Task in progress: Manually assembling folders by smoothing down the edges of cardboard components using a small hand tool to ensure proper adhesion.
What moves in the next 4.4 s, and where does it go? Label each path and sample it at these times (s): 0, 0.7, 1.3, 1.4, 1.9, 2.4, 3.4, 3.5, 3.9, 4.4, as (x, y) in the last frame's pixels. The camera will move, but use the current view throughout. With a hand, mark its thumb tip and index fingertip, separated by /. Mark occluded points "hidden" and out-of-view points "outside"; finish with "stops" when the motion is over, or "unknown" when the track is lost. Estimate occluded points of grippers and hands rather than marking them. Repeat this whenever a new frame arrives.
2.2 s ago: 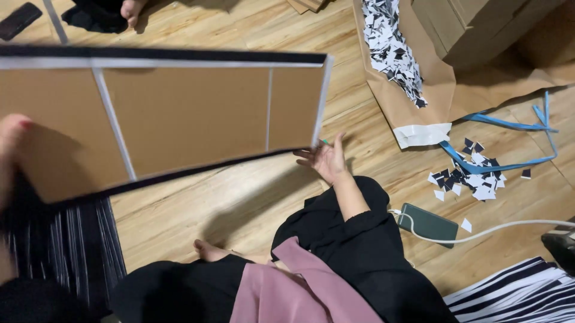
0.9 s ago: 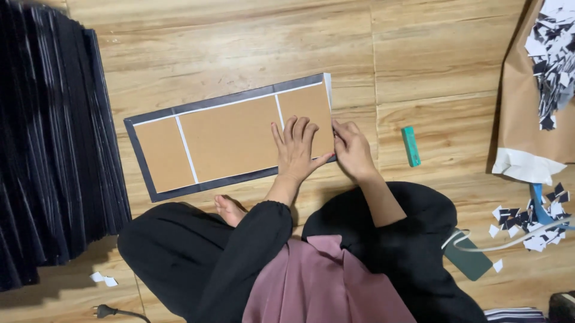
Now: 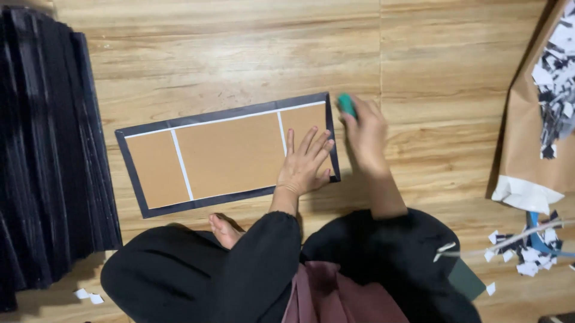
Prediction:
small teal hand tool: (348, 109) (325, 99) (337, 169) (336, 172) (337, 195) (325, 118) (325, 123) (330, 149) (355, 200) (408, 222)
left hand: (327, 170)/(333, 140) (319, 160)/(331, 143) (319, 155)/(329, 144) (320, 155)/(329, 144) (319, 155)/(330, 138) (314, 155)/(322, 129) (311, 154)/(320, 126) (312, 155)/(320, 128) (303, 156)/(302, 126) (147, 155)/(130, 158)
right hand: (338, 116)/(347, 97) (324, 108)/(326, 95) (335, 174)/(340, 164) (338, 179)/(341, 167) (339, 202)/(340, 191) (327, 125)/(328, 115) (329, 130)/(329, 123) (331, 155)/(333, 145) (353, 201)/(359, 189) (341, 157)/(342, 153)

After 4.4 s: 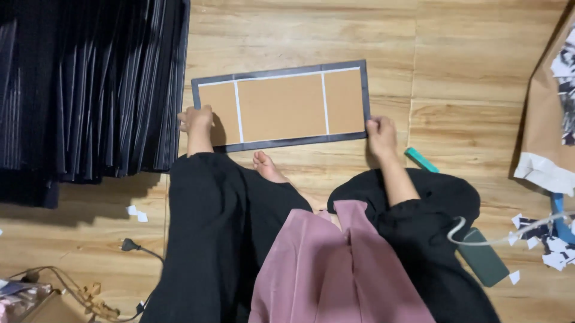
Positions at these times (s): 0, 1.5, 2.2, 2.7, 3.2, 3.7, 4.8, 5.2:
black folder with brown cardboard lining: (282, 107) (306, 116) (296, 117) (325, 74) (343, 114) stops
left hand: (208, 107)/(193, 110) (225, 115)/(212, 104) (305, 157)/(300, 151) (285, 115)/(288, 105) (298, 127)/(299, 114) (294, 118)/(298, 100) (298, 119)/(305, 101) (297, 124)/(302, 110)
right hand: (370, 120)/(372, 120) (386, 150)/(394, 139) (384, 146)/(388, 139) (382, 150)/(377, 145) (371, 141)/(372, 136) (375, 148)/(372, 145) (376, 144)/(377, 143) (376, 142)/(377, 135)

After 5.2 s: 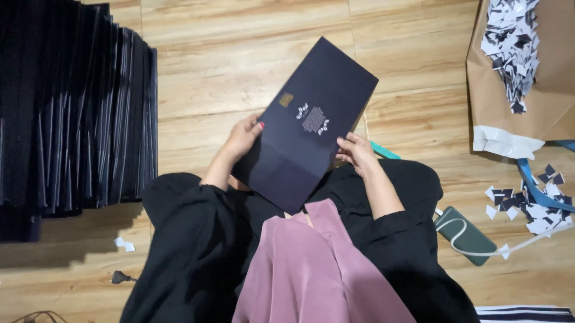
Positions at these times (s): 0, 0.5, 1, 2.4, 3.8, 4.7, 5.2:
black folder with brown cardboard lining: (307, 121) (307, 30) (275, 94) (267, 93) (280, 103) (286, 102) (273, 86)
small teal hand tool: (385, 151) (385, 151) (385, 151) (284, 37) (369, 141) stops
left hand: (260, 126)/(264, 116) (224, 71)/(230, 54) (266, 110)/(263, 98) (296, 110)/(297, 87) (279, 145)/(261, 143) (271, 142)/(255, 137) (238, 88)/(226, 77)
right hand: (340, 140)/(341, 135) (353, 65)/(352, 56) (345, 123)/(349, 116) (291, 55)/(291, 40) (341, 142)/(347, 140) (344, 154)/(342, 151) (333, 189)/(331, 174)

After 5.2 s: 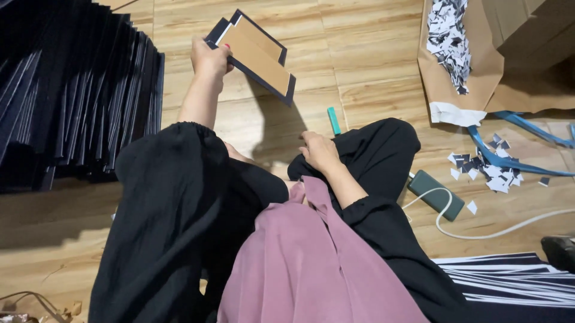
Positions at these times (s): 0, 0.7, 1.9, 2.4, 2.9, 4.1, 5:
black folder with brown cardboard lining: (253, 54) (237, 110) (237, 99) (237, 99) (237, 99) (237, 99) (260, 95)
small teal hand tool: (334, 121) (334, 121) (294, 59) (290, 57) (279, 40) (321, 101) (342, 95)
left hand: (224, 48)/(214, 40) (161, 77)/(140, 55) (277, 94)/(267, 75) (277, 95)/(267, 77) (276, 94)/(266, 74) (277, 96)/(268, 80) (286, 113)/(284, 98)
right hand: (304, 150)/(302, 137) (318, 144)/(323, 129) (298, 66)/(292, 59) (293, 65)/(287, 57) (283, 50)/(277, 39) (323, 110)/(323, 99) (328, 106)/(330, 100)

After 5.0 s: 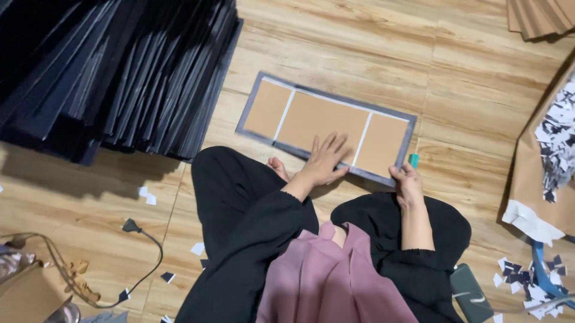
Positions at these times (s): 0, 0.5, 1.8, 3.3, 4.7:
black folder with brown cardboard lining: (323, 127) (330, 109) (328, 104) (329, 120) (432, 141)
small teal hand tool: (413, 162) (423, 163) (354, 42) (436, 184) (436, 184)
left hand: (346, 171)/(349, 151) (345, 146)/(342, 123) (334, 131)/(337, 104) (317, 153)/(299, 143) (425, 109)/(463, 46)
right hand: (392, 169)/(397, 160) (408, 165)/(429, 165) (354, 60)/(355, 42) (377, 183)/(383, 184) (458, 191)/(428, 172)

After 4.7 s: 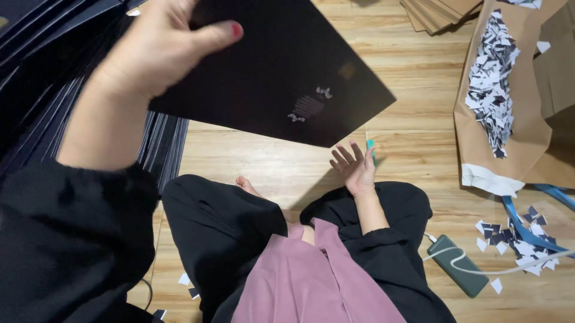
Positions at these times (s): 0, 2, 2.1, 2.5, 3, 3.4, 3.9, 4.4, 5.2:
black folder with brown cardboard lining: (279, 72) (307, 144) (308, 143) (308, 139) (305, 137) (284, 138) (264, 141) (265, 144) (277, 127)
small teal hand tool: (371, 151) (371, 151) (371, 151) (371, 151) (371, 151) (371, 151) (362, 165) (352, 156) (326, 147)
right hand: (374, 148)/(352, 144) (325, 173)/(330, 166) (324, 175)/(328, 164) (320, 171)/(326, 161) (311, 168)/(311, 170) (345, 157)/(347, 160) (350, 166)/(371, 155) (351, 163)/(355, 156) (326, 155)/(327, 147)

